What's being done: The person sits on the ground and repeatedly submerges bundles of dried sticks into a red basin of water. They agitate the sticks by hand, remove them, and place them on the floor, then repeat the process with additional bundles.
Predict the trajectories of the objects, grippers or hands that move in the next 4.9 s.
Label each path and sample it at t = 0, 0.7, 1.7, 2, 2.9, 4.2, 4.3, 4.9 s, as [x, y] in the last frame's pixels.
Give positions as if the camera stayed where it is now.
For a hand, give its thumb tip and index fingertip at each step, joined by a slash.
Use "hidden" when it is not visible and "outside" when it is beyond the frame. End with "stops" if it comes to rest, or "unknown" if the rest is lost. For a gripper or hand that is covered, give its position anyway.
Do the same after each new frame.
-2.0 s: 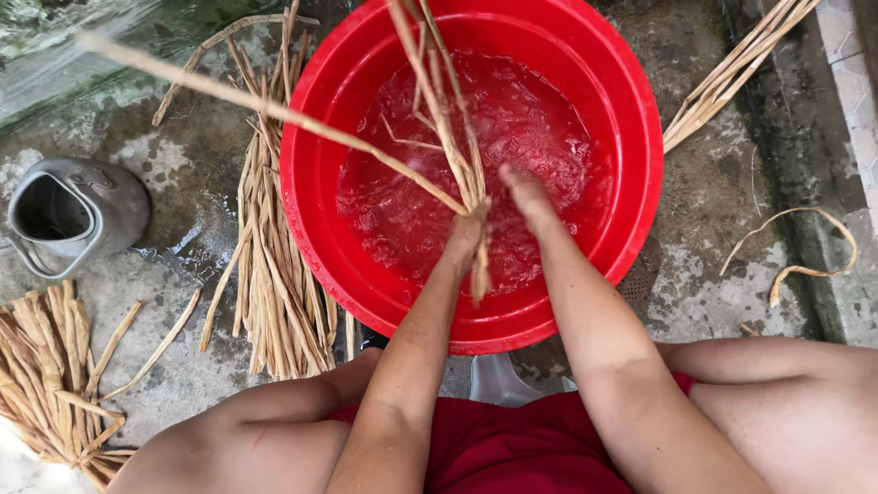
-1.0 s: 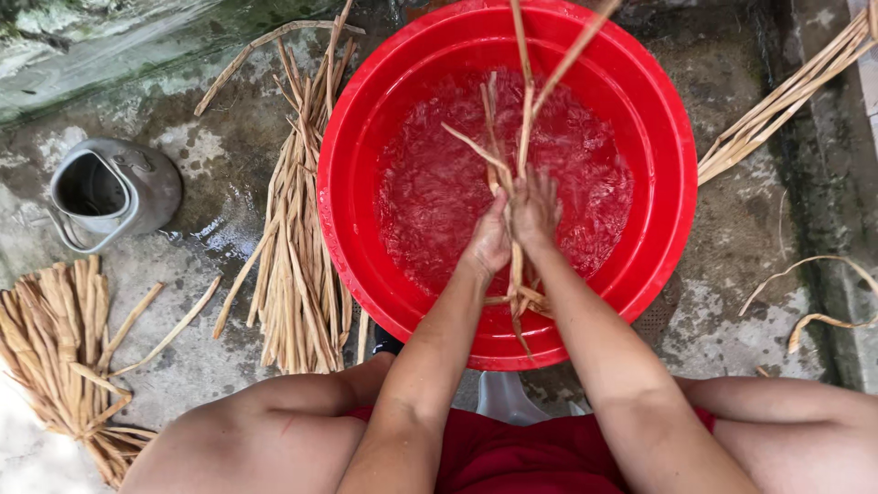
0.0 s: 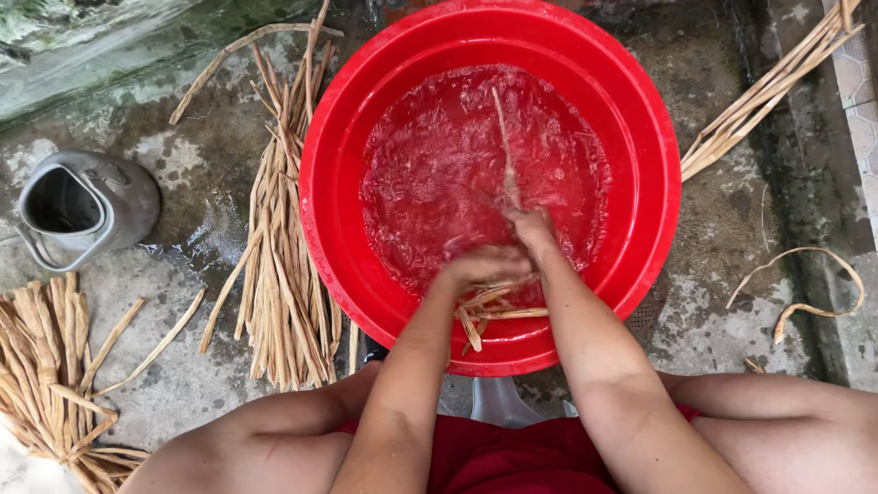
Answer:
bundle of dried sticks: [510, 240] [473, 232] [498, 220] [447, 176] [443, 181] [458, 181] [450, 185] [461, 185]
left hand: [527, 257]/[522, 244] [447, 174]/[492, 178] [544, 159]/[546, 176] [364, 69]/[361, 70] [415, 179]/[400, 150] [431, 214]/[412, 222] [448, 230]/[438, 233] [436, 204]/[442, 197]
right hand: [503, 194]/[503, 210] [446, 178]/[439, 166] [590, 90]/[546, 111] [582, 119]/[556, 127] [449, 221]/[455, 212] [475, 226]/[476, 223] [455, 230]/[456, 228] [466, 234]/[460, 242]

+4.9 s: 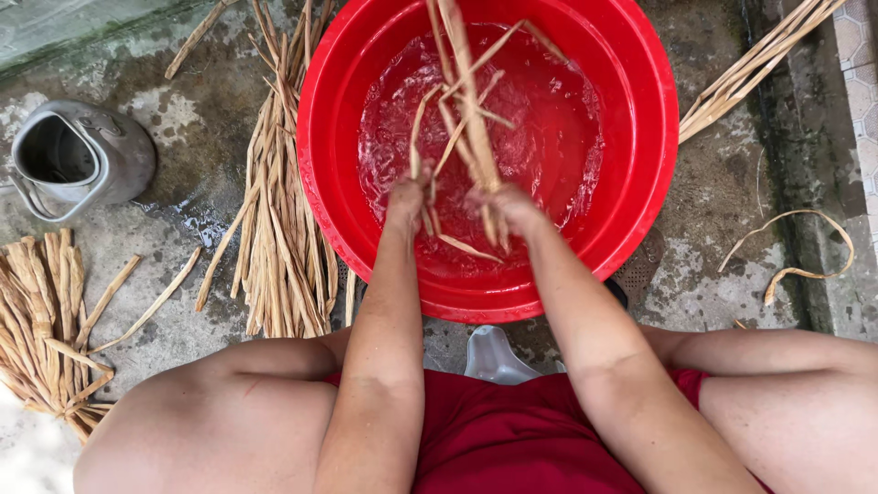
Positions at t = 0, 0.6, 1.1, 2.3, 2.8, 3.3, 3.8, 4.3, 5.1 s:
bundle of dried sticks: [460, 137] [453, 144] [464, 140] [525, 128] [485, 136] [477, 147] [472, 130] [462, 194] [412, 59]
left hand: [435, 156]/[440, 152] [438, 154]/[445, 150] [475, 170]/[455, 179] [538, 227]/[514, 227] [469, 201]/[466, 206] [474, 215]/[470, 212] [489, 182]/[491, 201] [375, 274]/[371, 285] [432, 98]/[437, 77]
right hand: [464, 186]/[458, 196] [444, 227]/[443, 228] [448, 198]/[443, 195] [508, 130]/[498, 131] [499, 126]/[475, 135] [462, 164]/[478, 157] [470, 139]/[459, 155] [587, 89]/[575, 73] [432, 190]/[435, 185]

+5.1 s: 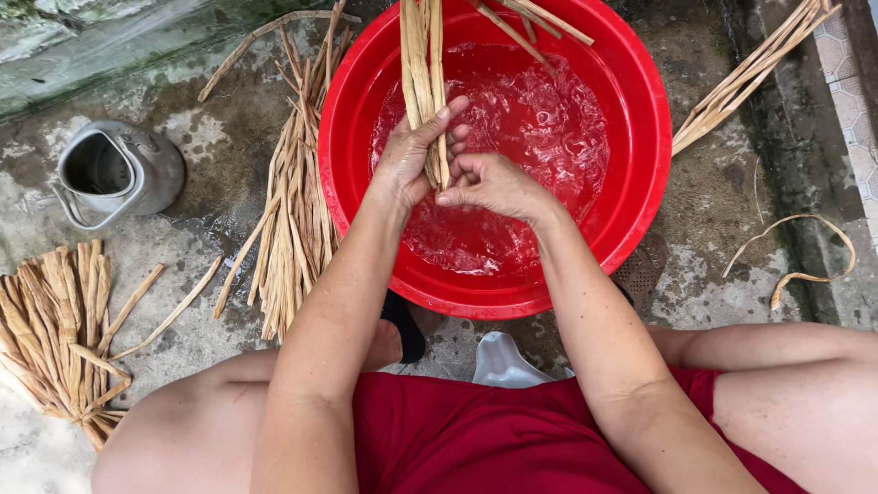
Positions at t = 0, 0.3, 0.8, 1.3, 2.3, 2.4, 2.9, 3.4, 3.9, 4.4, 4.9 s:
bundle of dried sticks: [425, 75] [435, 84] [431, 84] [432, 88] [450, 116] [449, 117] [456, 130] [436, 117] [499, 149] [483, 158] [505, 108]
left hand: [443, 109]/[448, 92] [452, 117]/[464, 96] [451, 123]/[462, 100] [452, 137]/[461, 116] [466, 164]/[462, 153] [465, 168]/[461, 157] [463, 193]/[467, 185] [424, 196]/[424, 192] [518, 226]/[504, 231] [430, 210]/[421, 220] [469, 138]/[487, 170]
right hand: [443, 194]/[446, 190] [455, 189]/[457, 195] [451, 184]/[450, 191] [487, 151]/[479, 160] [467, 178]/[465, 174] [466, 179]/[465, 177] [466, 173]/[464, 175] [500, 175]/[514, 179] [485, 169]/[481, 176] [470, 175]/[466, 191] [480, 159]/[475, 159]

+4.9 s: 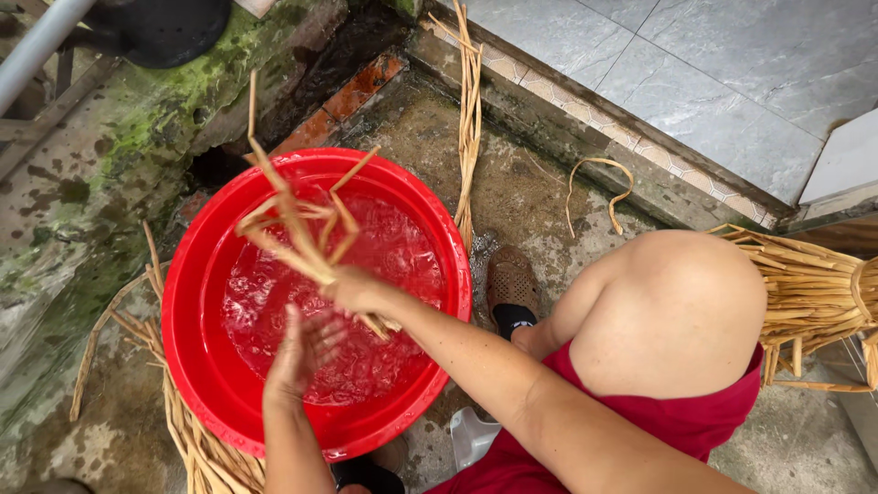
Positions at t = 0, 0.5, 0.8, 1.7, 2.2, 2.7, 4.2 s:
bundle of dried sticks: [313, 254] [260, 316] [386, 98] [467, 118] [474, 126] stops
left hand: [291, 299]/[335, 303] [144, 303]/[157, 297] [252, 103]/[239, 67] [78, 475]/[76, 476] [228, 389]/[163, 401] [231, 405]/[191, 405] unknown
right hand: [325, 298]/[324, 299] [335, 330]/[337, 326] [426, 173]/[420, 158] [456, 136]/[455, 130] [343, 263]/[339, 239] [359, 328]/[357, 298] [385, 222]/[383, 218]

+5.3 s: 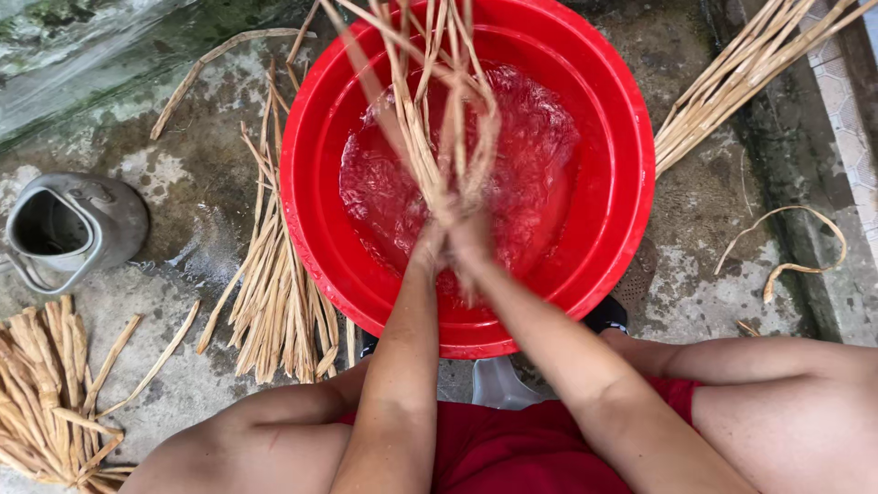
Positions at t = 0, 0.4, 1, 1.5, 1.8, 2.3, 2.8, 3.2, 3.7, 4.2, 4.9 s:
bundle of dried sticks: [436, 137] [452, 139] [455, 141] [446, 154] [450, 145] [451, 151] [456, 153] [474, 162] [446, 178] [447, 186] [490, 211]
left hand: [441, 194]/[450, 202] [469, 185]/[484, 196] [465, 179]/[488, 192] [457, 187]/[472, 201] [447, 193]/[471, 198] [457, 186]/[485, 183] [479, 186]/[482, 196] [501, 258]/[490, 251] [418, 169]/[454, 166] [438, 171]/[473, 160] [499, 236]/[486, 217]
right hand: [454, 199]/[486, 189] [481, 178]/[486, 166] [475, 172]/[469, 182] [502, 164]/[499, 175] [466, 189]/[481, 161] [463, 188]/[456, 193] [470, 177]/[468, 188] [463, 163]/[504, 140] [425, 189]/[430, 191] [436, 172]/[437, 144] [491, 145]/[521, 138]

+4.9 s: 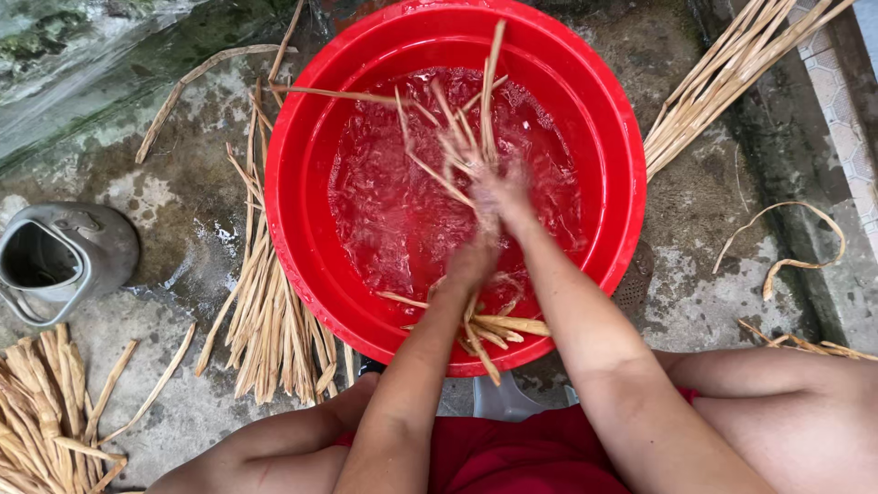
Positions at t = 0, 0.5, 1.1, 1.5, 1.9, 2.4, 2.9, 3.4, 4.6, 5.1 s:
bundle of dried sticks: [483, 220] [442, 225] [429, 252] [476, 265] [443, 267] [450, 268] [453, 260] [438, 150] [437, 190] [452, 198]
left hand: [493, 244]/[480, 224] [403, 173]/[444, 160] [381, 183]/[430, 153] [484, 209]/[454, 212] [390, 200]/[411, 172] [413, 184]/[437, 169] [428, 177]/[460, 184] [365, 94]/[338, 92] [431, 214]/[418, 211] [470, 240]/[458, 231]
right hand: [480, 155]/[511, 144] [406, 200]/[419, 164] [398, 207]/[390, 175] [497, 149]/[501, 158] [392, 207]/[398, 161] [398, 192]/[411, 163] [441, 170]/[435, 186] [540, 87]/[538, 78] [468, 194]/[471, 189] [459, 229]/[499, 209]

